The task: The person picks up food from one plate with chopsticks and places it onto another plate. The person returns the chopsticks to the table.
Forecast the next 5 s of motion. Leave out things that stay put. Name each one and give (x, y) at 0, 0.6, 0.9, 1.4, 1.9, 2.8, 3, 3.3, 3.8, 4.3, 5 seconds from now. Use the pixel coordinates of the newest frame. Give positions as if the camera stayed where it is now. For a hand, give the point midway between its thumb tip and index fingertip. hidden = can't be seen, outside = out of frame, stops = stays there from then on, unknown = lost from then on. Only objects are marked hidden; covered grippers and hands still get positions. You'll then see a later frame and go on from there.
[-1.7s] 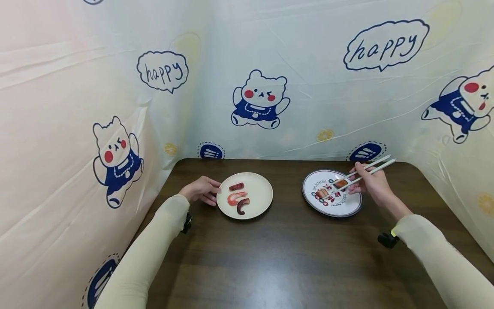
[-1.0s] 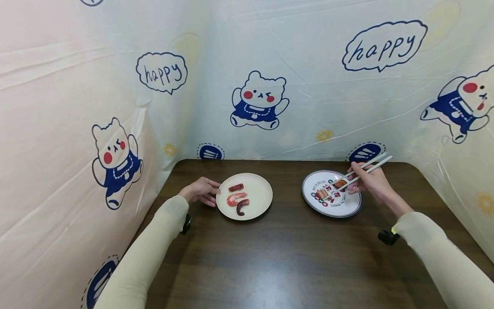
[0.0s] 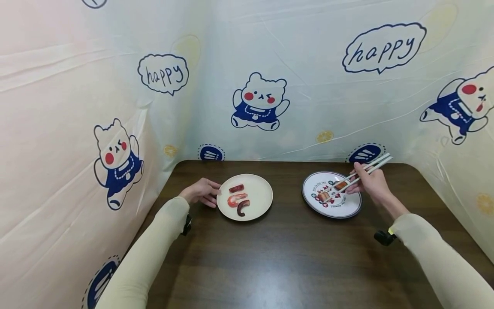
pair of white chopsticks: (358, 175) (363, 177) (363, 179) (362, 176) (358, 172) (354, 167) (352, 166) (350, 166) (348, 165) (343, 165) (337, 166)
striped pork belly piece: (324, 197) (323, 194) (324, 192) (326, 189) (326, 189) (324, 187) (323, 186) (320, 185) (318, 185) (314, 186) (308, 186)
right hand: (348, 169) (355, 170) (357, 171) (356, 170) (352, 165) (347, 160) (346, 159) (345, 158) (342, 158) (337, 159) (329, 159)

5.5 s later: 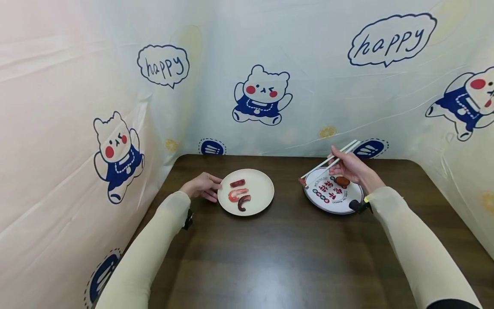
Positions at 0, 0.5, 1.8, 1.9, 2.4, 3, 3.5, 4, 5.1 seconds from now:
pair of white chopsticks: (331, 161) (324, 161) (301, 162) (300, 162) (296, 162) (292, 164) (288, 168) (284, 169) (278, 167)
striped pork belly piece: (303, 182) (297, 181) (274, 182) (272, 181) (269, 181) (264, 184) (260, 187) (256, 189) (251, 187)
right hand: (324, 154) (318, 153) (295, 153) (294, 153) (290, 154) (286, 155) (281, 159) (278, 161) (271, 160)

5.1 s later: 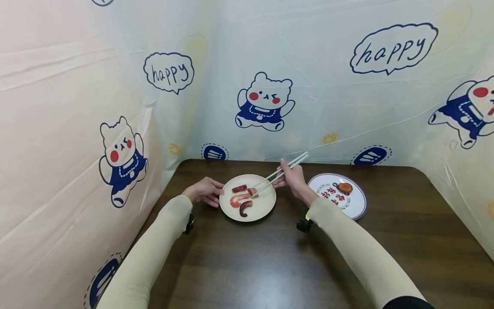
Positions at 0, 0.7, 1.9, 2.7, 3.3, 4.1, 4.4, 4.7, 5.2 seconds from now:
pair of white chopsticks: (280, 173) (278, 169) (275, 170) (286, 172) (292, 174) (302, 173) (307, 172) stops
right hand: (273, 165) (268, 163) (265, 163) (279, 164) (285, 165) (294, 166) (297, 165) (299, 165) (301, 164)

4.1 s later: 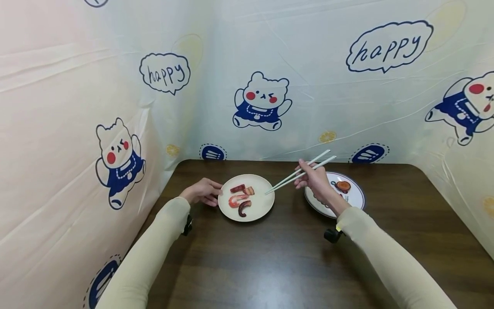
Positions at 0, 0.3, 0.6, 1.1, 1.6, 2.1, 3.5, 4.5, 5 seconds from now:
pair of white chopsticks: (299, 173) (305, 171) (305, 172) (308, 173) (314, 171) (321, 171) (349, 170) (373, 175) (381, 178)
right hand: (291, 165) (295, 164) (297, 164) (299, 164) (307, 162) (314, 162) (342, 162) (362, 168) (373, 170)

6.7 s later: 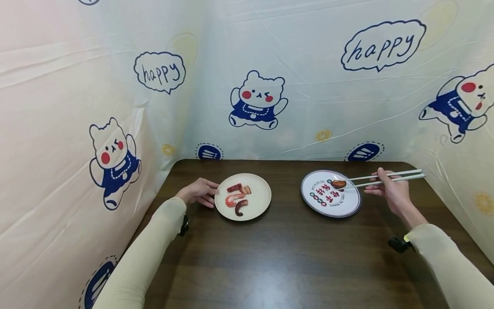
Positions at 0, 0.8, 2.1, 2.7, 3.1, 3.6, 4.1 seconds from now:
pair of white chopsticks: (380, 179) (379, 180) (376, 178) (372, 177) (373, 176) (371, 174) (366, 171)
right hand: (370, 172) (371, 172) (370, 170) (367, 169) (367, 168) (365, 166) (360, 164)

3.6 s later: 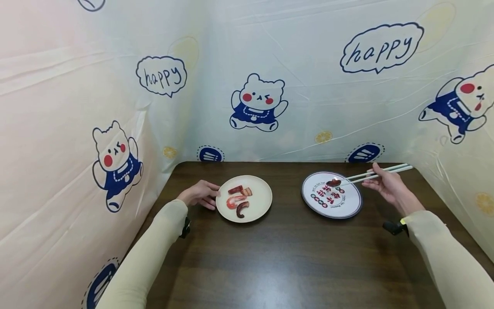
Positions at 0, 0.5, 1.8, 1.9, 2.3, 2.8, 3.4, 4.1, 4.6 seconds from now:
pair of white chopsticks: (371, 175) (366, 172) (352, 165) (351, 165) (346, 165) (340, 166) (332, 167) (321, 169) (313, 172)
brown glazed chicken wing: (333, 183) (331, 184) (321, 179) (320, 179) (316, 179) (310, 180) (303, 182) (293, 185) (286, 187)
right hand: (365, 168) (361, 165) (346, 158) (345, 158) (340, 158) (334, 158) (325, 160) (314, 163) (307, 164)

